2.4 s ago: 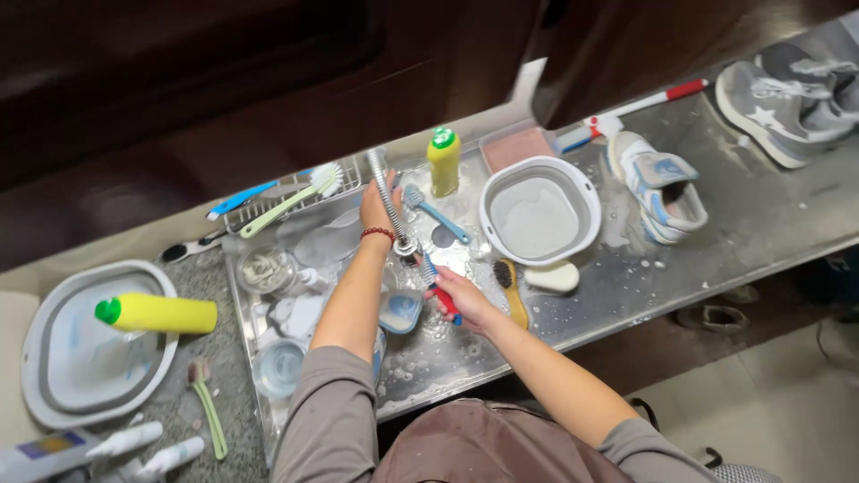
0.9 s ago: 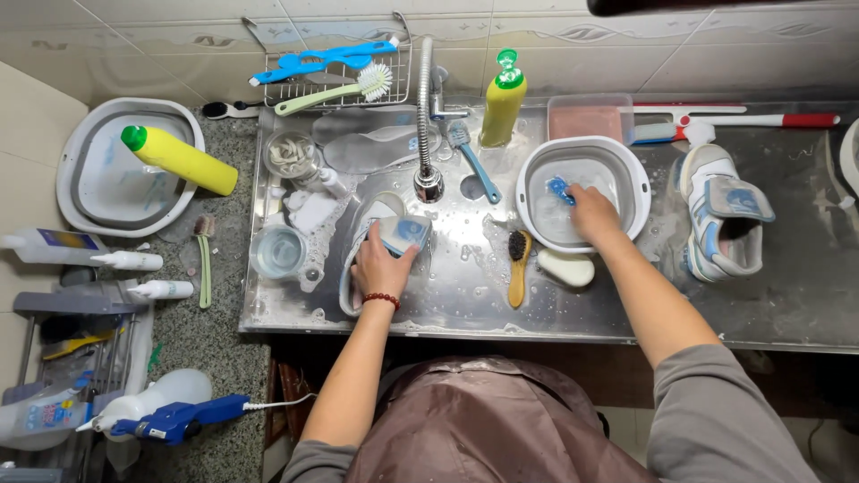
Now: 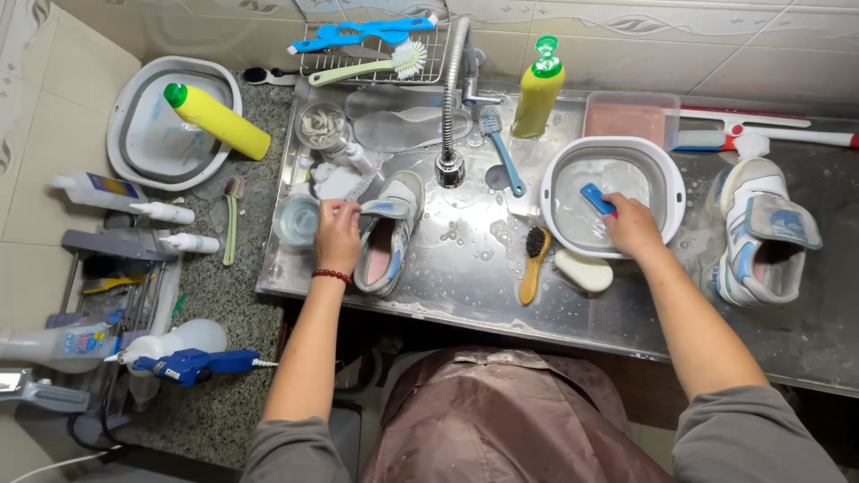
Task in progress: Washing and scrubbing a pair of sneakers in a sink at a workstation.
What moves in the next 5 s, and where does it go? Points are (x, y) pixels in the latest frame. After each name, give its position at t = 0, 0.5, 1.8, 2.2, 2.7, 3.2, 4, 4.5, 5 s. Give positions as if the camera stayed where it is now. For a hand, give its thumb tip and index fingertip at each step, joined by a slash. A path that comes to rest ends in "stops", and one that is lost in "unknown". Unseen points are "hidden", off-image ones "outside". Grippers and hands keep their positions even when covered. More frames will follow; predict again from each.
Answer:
white, grey and blue sneaker: (389, 231) (396, 214) (416, 229) (411, 227) (409, 230) (416, 238) (414, 237) (415, 247) (414, 250)
blue scrub brush with red handle: (601, 203) (602, 202) (446, 230) (413, 227) (399, 226) (411, 236) (418, 235) (439, 220) (439, 227)
left hand: (357, 213)/(357, 210) (393, 210)/(385, 210) (406, 240)/(421, 218) (393, 238)/(412, 218) (390, 245)/(411, 225) (390, 237)/(418, 228) (390, 217)/(415, 219) (409, 254)/(420, 229) (405, 258)/(422, 230)
right hand: (604, 218)/(604, 199) (603, 219)/(605, 198) (445, 242)/(449, 223) (411, 239)/(419, 222) (401, 240)/(402, 221) (417, 246)/(417, 229) (418, 246)/(419, 230) (443, 232)/(437, 216) (446, 235)/(439, 219)

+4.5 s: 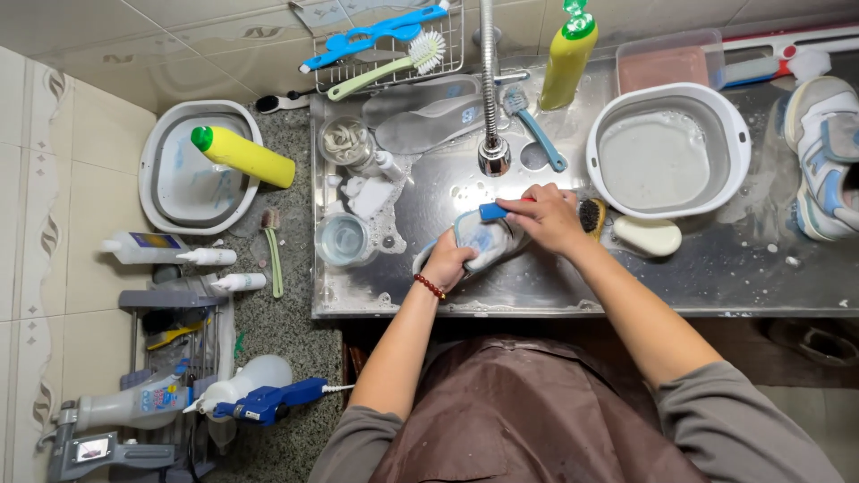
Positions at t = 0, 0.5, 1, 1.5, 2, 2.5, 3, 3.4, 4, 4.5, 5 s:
white, grey and blue sneaker: (478, 241) (479, 244) (483, 241) (482, 240) (482, 244) (479, 245) (481, 227) (483, 230) (485, 223) (481, 225) (485, 237)
blue scrub brush with red handle: (502, 209) (502, 216) (500, 210) (500, 212) (496, 213) (492, 212) (486, 229) (497, 220) (475, 234) (500, 221) (538, 215)
left hand: (474, 250)/(479, 221) (472, 254)/(482, 222) (474, 252)/(483, 223) (475, 253)/(485, 222) (475, 257)/(487, 225) (476, 254)/(487, 227) (460, 218)/(479, 210) (457, 213)/(482, 206) (451, 214)/(477, 204) (467, 214)/(487, 207) (471, 233)/(484, 225)
right hand: (510, 220)/(499, 205) (511, 223)/(500, 207) (508, 219)/(499, 203) (509, 220)/(500, 205) (503, 223)/(494, 209) (499, 221)/(493, 206) (492, 243)/(490, 225) (497, 234)/(497, 217) (479, 250)/(478, 229) (500, 234)/(505, 218) (534, 225)/(539, 209)

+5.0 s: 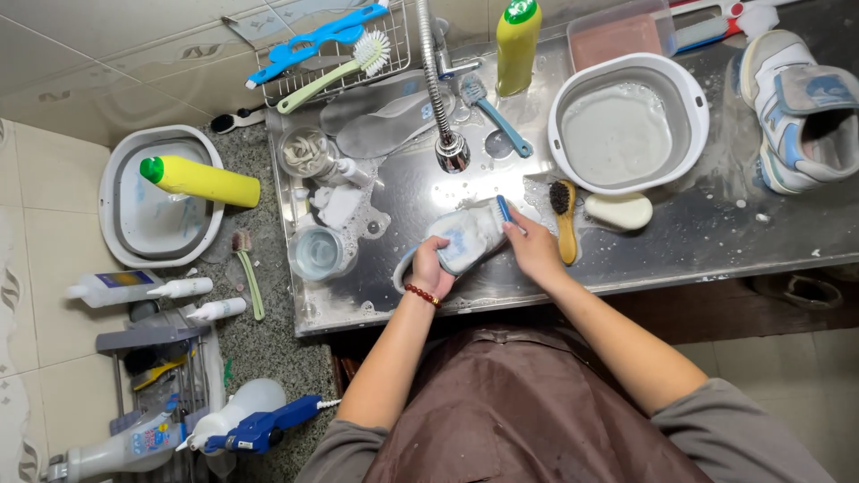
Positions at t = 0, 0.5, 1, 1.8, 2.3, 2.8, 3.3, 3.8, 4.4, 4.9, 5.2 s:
blue scrub brush with red handle: (509, 215) (497, 226) (497, 214) (483, 212) (478, 205) (478, 211) (488, 210) (494, 218) (528, 246) (515, 261) (515, 261)
wooden brush with black bristles: (565, 220) (565, 220) (565, 220) (565, 220) (565, 220) (565, 220) (565, 220) (565, 220) (560, 212) (590, 176) (592, 146)
left hand: (446, 239)/(459, 229) (441, 249)/(460, 228) (434, 245)/(455, 229) (435, 234)/(458, 222) (433, 233)/(455, 221) (428, 235)/(454, 224) (423, 234)/(452, 224) (426, 235)/(456, 227) (414, 231)/(443, 220) (415, 239)/(437, 225) (412, 239)/(438, 227)
right hand: (505, 225)/(510, 208) (487, 240)/(487, 221) (488, 229)/(488, 212) (476, 227)/(476, 211) (472, 222)/(473, 204) (473, 229)/(470, 211) (488, 221)/(479, 209) (494, 231)/(487, 215) (540, 249)/(553, 235) (598, 205)/(608, 171) (606, 171)/(600, 139)

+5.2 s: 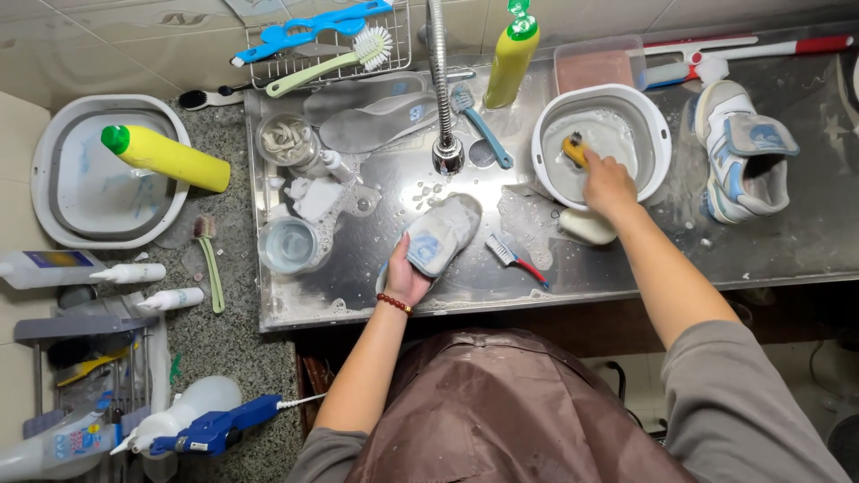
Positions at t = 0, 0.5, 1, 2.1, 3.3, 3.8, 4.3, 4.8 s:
wooden brush with black bristles: (581, 156) (583, 166) (457, 212) (445, 214) (432, 258) (439, 232) (462, 235) (434, 263)
right hand: (592, 180)/(588, 149) (586, 181)/(592, 160) (462, 232)/(458, 211) (454, 233)/(449, 218) (453, 259)/(444, 238) (452, 257)/(443, 237) (466, 253)/(456, 234) (452, 269)/(442, 247)

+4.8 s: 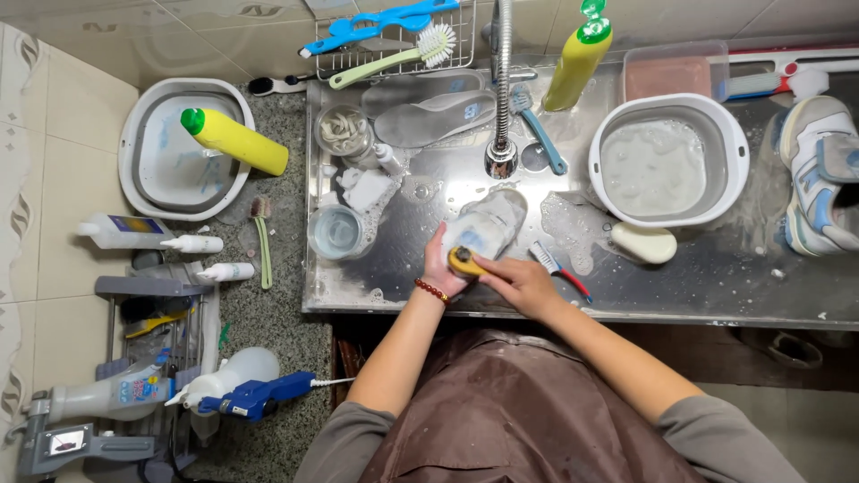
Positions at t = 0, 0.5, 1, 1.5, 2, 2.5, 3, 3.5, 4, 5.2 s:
white, grey and blue sneaker: (481, 233) (481, 232) (496, 248) (494, 247) (493, 246) (485, 227) (486, 224) (480, 227) stops
blue scrub brush with red handle: (561, 270) (561, 270) (561, 270) (561, 270) (561, 270) (554, 243) (609, 172) (598, 164) (502, 214) (395, 241)
wooden brush with black bristles: (471, 266) (492, 232) (521, 248) (561, 262) (595, 275) (593, 248) stops
left hand: (441, 221)/(478, 220) (447, 222)/(480, 217) (477, 210)/(509, 221) (542, 237)/(521, 235) (515, 245)/(491, 240) (471, 234)/(462, 230) (485, 235)/(489, 235) (467, 225)/(477, 215) (468, 231)/(481, 217) (446, 217)/(477, 213)
right hand: (488, 273)/(481, 250) (496, 256)/(495, 235) (525, 264)/(525, 241) (599, 249)/(609, 235) (590, 287)/(604, 284) (551, 260)/(560, 247) (624, 200)/(633, 183) (629, 171)/(639, 157) (569, 213)/(570, 195) (488, 247)/(476, 232)

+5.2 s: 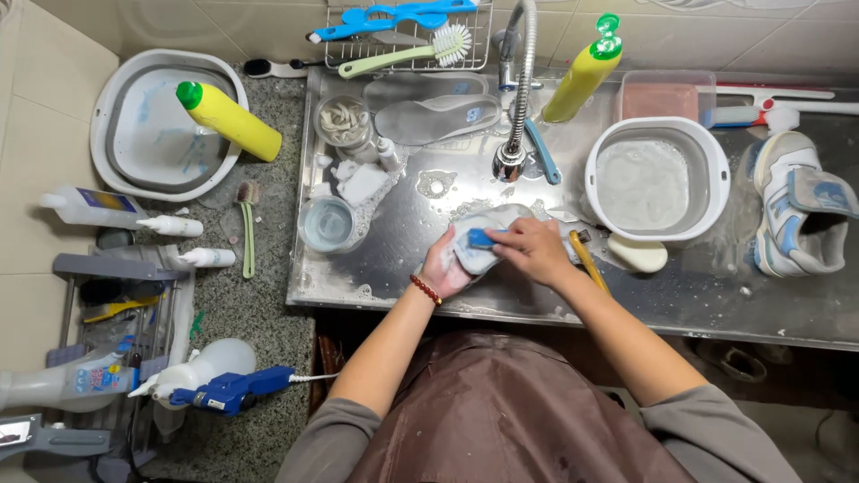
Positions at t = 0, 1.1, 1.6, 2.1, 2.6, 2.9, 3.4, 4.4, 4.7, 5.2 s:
white, grey and blue sneaker: (486, 239) (474, 228) (480, 228) (478, 233) (477, 231) (481, 228) (479, 233) (483, 252) (484, 256) (481, 259)
blue scrub brush with red handle: (487, 240) (495, 230) (480, 236) (475, 216) (489, 214) (492, 230) (487, 233) (486, 234) (478, 237) (472, 237)
left hand: (449, 222)/(481, 221) (485, 253)/(482, 235) (480, 243)/(480, 222) (477, 253)/(477, 229) (469, 240)/(473, 223) (462, 226)/(472, 217) (459, 230)/(474, 222) (488, 255)/(490, 239) stops
right hand: (492, 255)/(481, 239) (493, 244)/(495, 221) (477, 244)/(485, 223) (473, 239)/(479, 223) (483, 236)/(492, 222) (489, 241)/(499, 227) (491, 243)/(500, 226) (505, 238)/(488, 223) (504, 243)/(489, 228) (496, 242)/(485, 226)

